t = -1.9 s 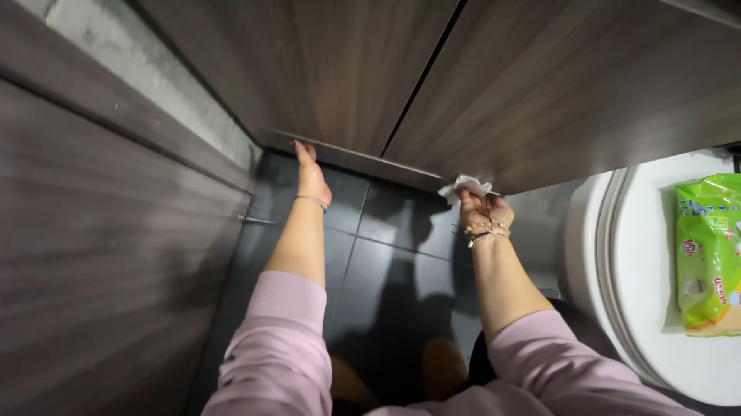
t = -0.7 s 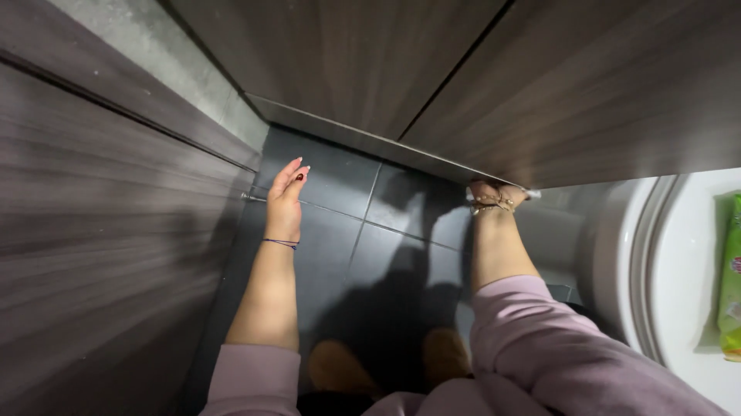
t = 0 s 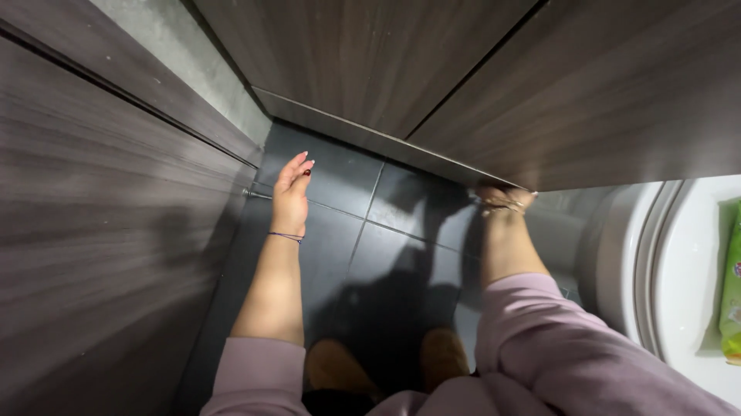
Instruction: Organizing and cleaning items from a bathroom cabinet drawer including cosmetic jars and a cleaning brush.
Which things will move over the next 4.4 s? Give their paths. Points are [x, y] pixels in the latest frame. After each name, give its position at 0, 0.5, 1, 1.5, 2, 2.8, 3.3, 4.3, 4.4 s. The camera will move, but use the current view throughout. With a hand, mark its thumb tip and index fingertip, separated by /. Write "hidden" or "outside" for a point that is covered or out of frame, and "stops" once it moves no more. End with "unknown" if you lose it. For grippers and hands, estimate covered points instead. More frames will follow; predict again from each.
white wet wipe: [475, 194] [376, 140] [366, 150] [327, 136] [344, 154] [267, 147] hidden hidden hidden
left hand: [308, 174]/[306, 154] [323, 173]/[328, 164] [355, 144]/[376, 126] [361, 134]/[336, 138] [344, 153]/[367, 132] [258, 132]/[281, 107] [370, 178]/[374, 146] [240, 118]/[232, 112] [244, 117]/[232, 109]
right hand: [523, 155]/[508, 140] [371, 165]/[376, 149] [433, 195]/[428, 179] [470, 173]/[465, 144] [461, 179]/[464, 132] [461, 190]/[474, 131] [459, 200]/[475, 140] [463, 204]/[480, 139] [466, 203]/[483, 141]

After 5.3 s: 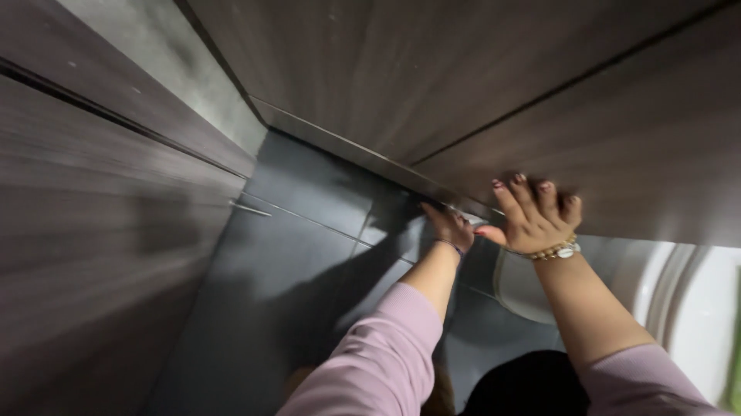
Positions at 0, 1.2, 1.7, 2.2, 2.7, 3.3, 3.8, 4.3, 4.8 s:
white wet wipe: [465, 217] hidden [378, 239] hidden hidden hidden hidden hidden hidden
left hand: [423, 199]/[448, 185] [462, 206]/[474, 195] [342, 263]/[377, 212] unknown
right hand: [474, 229]/[500, 174] [467, 240]/[471, 197] [442, 231]/[433, 174] unknown

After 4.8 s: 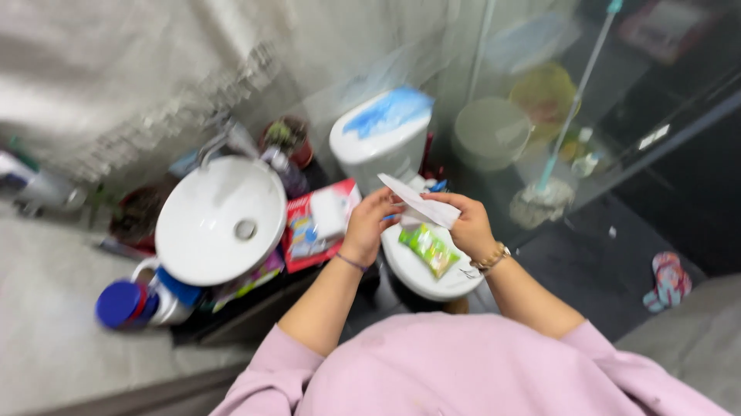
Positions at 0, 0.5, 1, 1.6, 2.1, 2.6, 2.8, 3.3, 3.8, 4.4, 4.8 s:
white wet wipe: [421, 206] [442, 124] [446, 104] [448, 80] [492, 112] [417, 157] [406, 182] [361, 256] [359, 236] [324, 227] [312, 281]
blue plastic bag: [388, 114] [388, 114] [388, 114] [411, 119] [422, 151] [366, 194] [375, 231] [340, 270] [346, 255] [340, 262] [338, 251]
left hand: [387, 198]/[395, 186] [426, 127]/[420, 109] [390, 120]/[392, 108] [430, 76]/[421, 72] [413, 107]/[407, 110] [327, 196]/[321, 192] [306, 233]/[305, 222] [246, 285]/[255, 274] [270, 297]/[267, 288] [280, 292]/[261, 264] [290, 294]/[284, 271]
right hand: [432, 212]/[422, 193] [443, 114]/[439, 108] [452, 89]/[452, 87] [461, 101]/[440, 84] [486, 99]/[472, 97] [378, 144]/[372, 148] [361, 163]/[357, 170] [317, 267]/[316, 249] [316, 228]/[319, 233] [323, 210]/[312, 189] [313, 272]/[303, 267]

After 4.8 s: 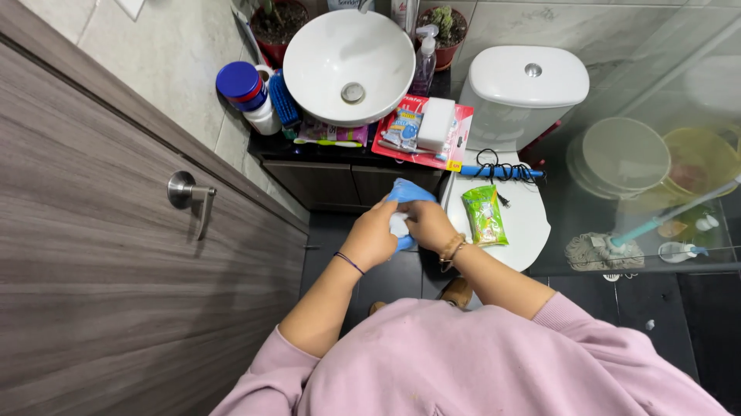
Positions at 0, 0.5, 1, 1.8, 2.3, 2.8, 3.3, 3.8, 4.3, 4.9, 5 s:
white wet wipe: [399, 224] [387, 176] [351, 157] [350, 91] [362, 106] [372, 120] [374, 131] stops
blue plastic bag: [409, 199] [397, 189] [351, 154] [345, 88] [355, 114] [370, 116] [371, 127] [367, 126] [374, 123] stops
left hand: [393, 232]/[399, 210] [378, 239]/[377, 208] [325, 176]/[319, 143] [344, 102]/[320, 84] [353, 124]/[358, 122] [364, 134]/[356, 127] [361, 136]/[358, 137] [359, 143]/[347, 134] [367, 119]/[363, 108] [406, 152]/[407, 119] [416, 165]/[414, 130]
right hand: [406, 219]/[400, 207] [393, 224]/[385, 192] [375, 176]/[361, 170] [368, 70]/[351, 44] [361, 82]/[338, 67] [391, 122]/[368, 96] [388, 119]/[373, 109] [385, 126]/[384, 123] [391, 105]/[386, 96] [472, 159]/[473, 128] [485, 172]/[488, 143]

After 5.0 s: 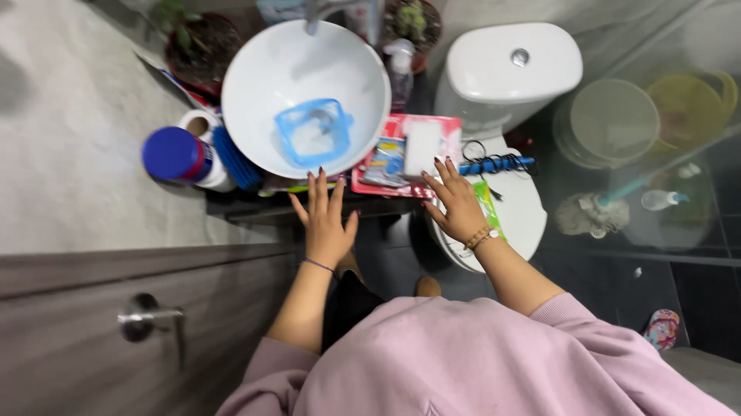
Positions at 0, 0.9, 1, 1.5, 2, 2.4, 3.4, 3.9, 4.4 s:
green wet wipes pack: [486, 208] [486, 208] [495, 204] [493, 229] [500, 302] [494, 402] [468, 415] [467, 393] [466, 383]
left hand: [357, 215]/[347, 182] [439, 267]/[444, 240] [438, 271]/[443, 244] [437, 273]/[446, 256] [456, 282]/[439, 244] [447, 335]/[432, 282] [431, 329]/[436, 285] [445, 316]/[428, 282] [438, 314]/[423, 280]
right hand: [428, 205]/[427, 176] [475, 239]/[500, 224] [475, 230]/[505, 213] [471, 244]/[478, 239] [472, 299]/[496, 247] [483, 363]/[495, 359] [491, 366]/[496, 366] [481, 340]/[478, 327] [476, 342]/[482, 337]

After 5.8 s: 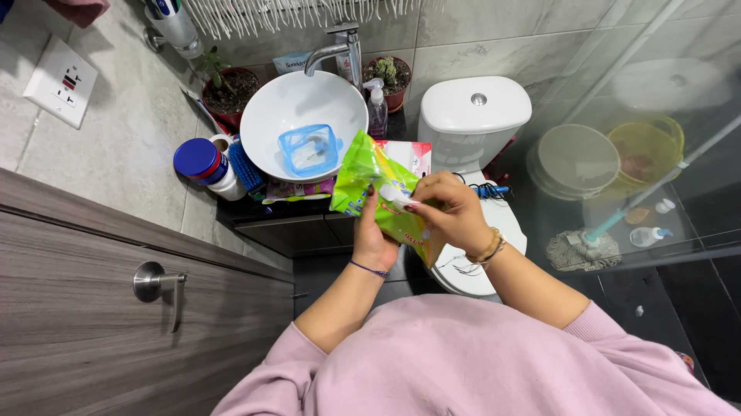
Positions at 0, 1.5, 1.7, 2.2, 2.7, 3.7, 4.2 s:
green wet wipes pack: [382, 193] [394, 198] [398, 199] [417, 219] [402, 201] [406, 212] [410, 219]
white wet wipe: [396, 198] [456, 230] [450, 229] [461, 205] [445, 230] [464, 231] [467, 236]
left hand: [372, 191]/[384, 180] [375, 185]/[386, 180] [378, 184]/[391, 179] [411, 204]/[415, 199] [398, 191]/[400, 184] [407, 213]/[406, 197] [413, 224]/[407, 195]
right hand: [416, 208]/[419, 199] [437, 207]/[433, 205] [432, 219]/[431, 203] [445, 180]/[447, 178] [426, 212]/[425, 194] [445, 219]/[437, 208] [441, 226]/[414, 194]

